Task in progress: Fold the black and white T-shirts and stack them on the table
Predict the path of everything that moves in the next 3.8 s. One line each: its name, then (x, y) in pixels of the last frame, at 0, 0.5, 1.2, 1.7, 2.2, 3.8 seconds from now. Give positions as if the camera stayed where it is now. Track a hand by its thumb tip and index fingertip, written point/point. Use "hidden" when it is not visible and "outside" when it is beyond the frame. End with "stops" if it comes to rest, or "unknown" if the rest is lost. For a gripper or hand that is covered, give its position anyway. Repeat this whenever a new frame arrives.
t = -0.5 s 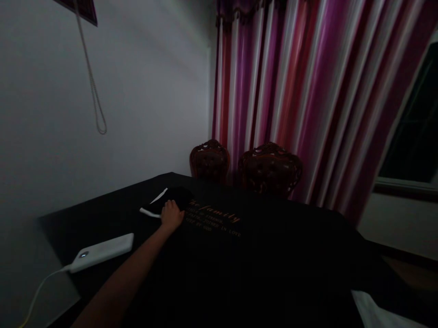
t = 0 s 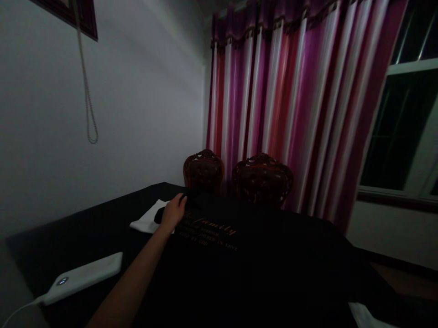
white T-shirt: (366, 318) outside outside stops
black Chanel logo T-shirt: (182, 242) (217, 301) outside (247, 308) outside (262, 318)

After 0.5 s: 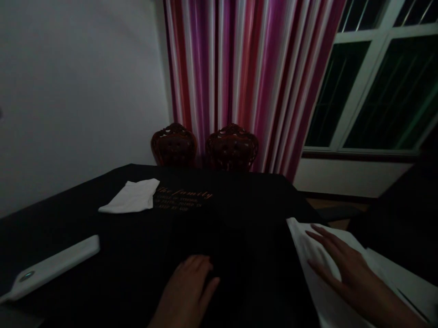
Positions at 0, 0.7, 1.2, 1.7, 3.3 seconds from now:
white T-shirt: (339, 278) (312, 243) stops
black Chanel logo T-shirt: (198, 241) (219, 256) (214, 214) (235, 238) (234, 244)
left hand: (217, 282)/(215, 273) (204, 269)/(207, 266) (57, 156)/(71, 148) (123, 131)/(120, 121) (214, 260)/(211, 258)
right hand: (311, 265)/(306, 237) (239, 265)/(239, 258) (354, 157)/(357, 151) (319, 141)/(322, 131) (276, 206)/(277, 206)

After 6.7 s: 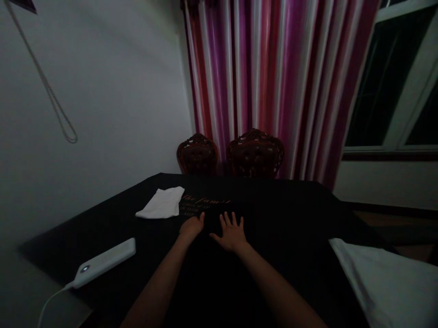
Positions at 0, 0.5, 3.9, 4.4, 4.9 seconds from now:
black Chanel logo T-shirt: (219, 269) (228, 257) hidden (317, 240) (317, 240)
white T-shirt with small emblem: (162, 203) (162, 203) (162, 203) (161, 203) (206, 239)
left hand: (205, 216)/(199, 227) (228, 225)/(228, 215) (228, 226)/(225, 217) (179, 212)/(175, 210) (186, 262)/(193, 257)
right hand: (210, 233)/(221, 216) (244, 197)/(243, 195) unknown

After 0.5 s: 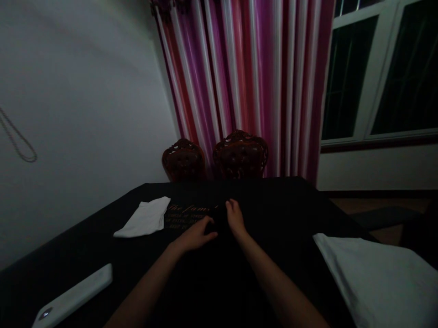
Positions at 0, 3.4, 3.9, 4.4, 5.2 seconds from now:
black Chanel logo T-shirt: (216, 269) hidden (303, 237) stops
white T-shirt with small emblem: (145, 219) (145, 219) (144, 218) (193, 251) (192, 279)
left hand: (214, 234)/(213, 223) (214, 235)/(211, 225) (163, 225)/(158, 224) (169, 283)/(178, 275) (230, 297)/(225, 302)

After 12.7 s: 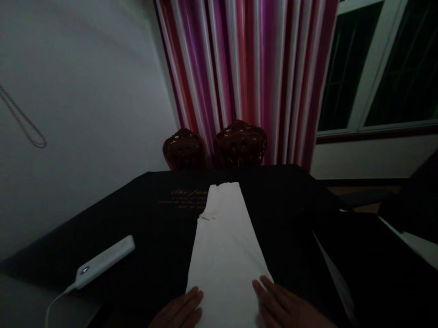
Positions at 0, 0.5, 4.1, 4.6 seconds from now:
white T-shirt with small emblem: (226, 255) (233, 249) (147, 212) (147, 212)

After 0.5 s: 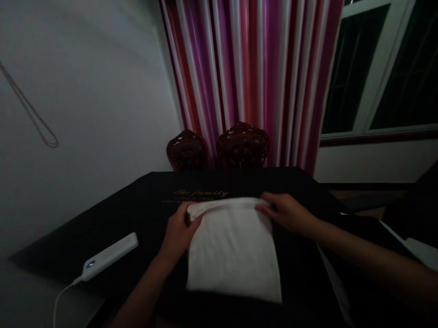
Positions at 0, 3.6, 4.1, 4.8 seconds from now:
white T-shirt with small emblem: (233, 248) (150, 210) stops
black WE11DONE T-shirt: hidden (166, 186) (164, 186) (245, 222)

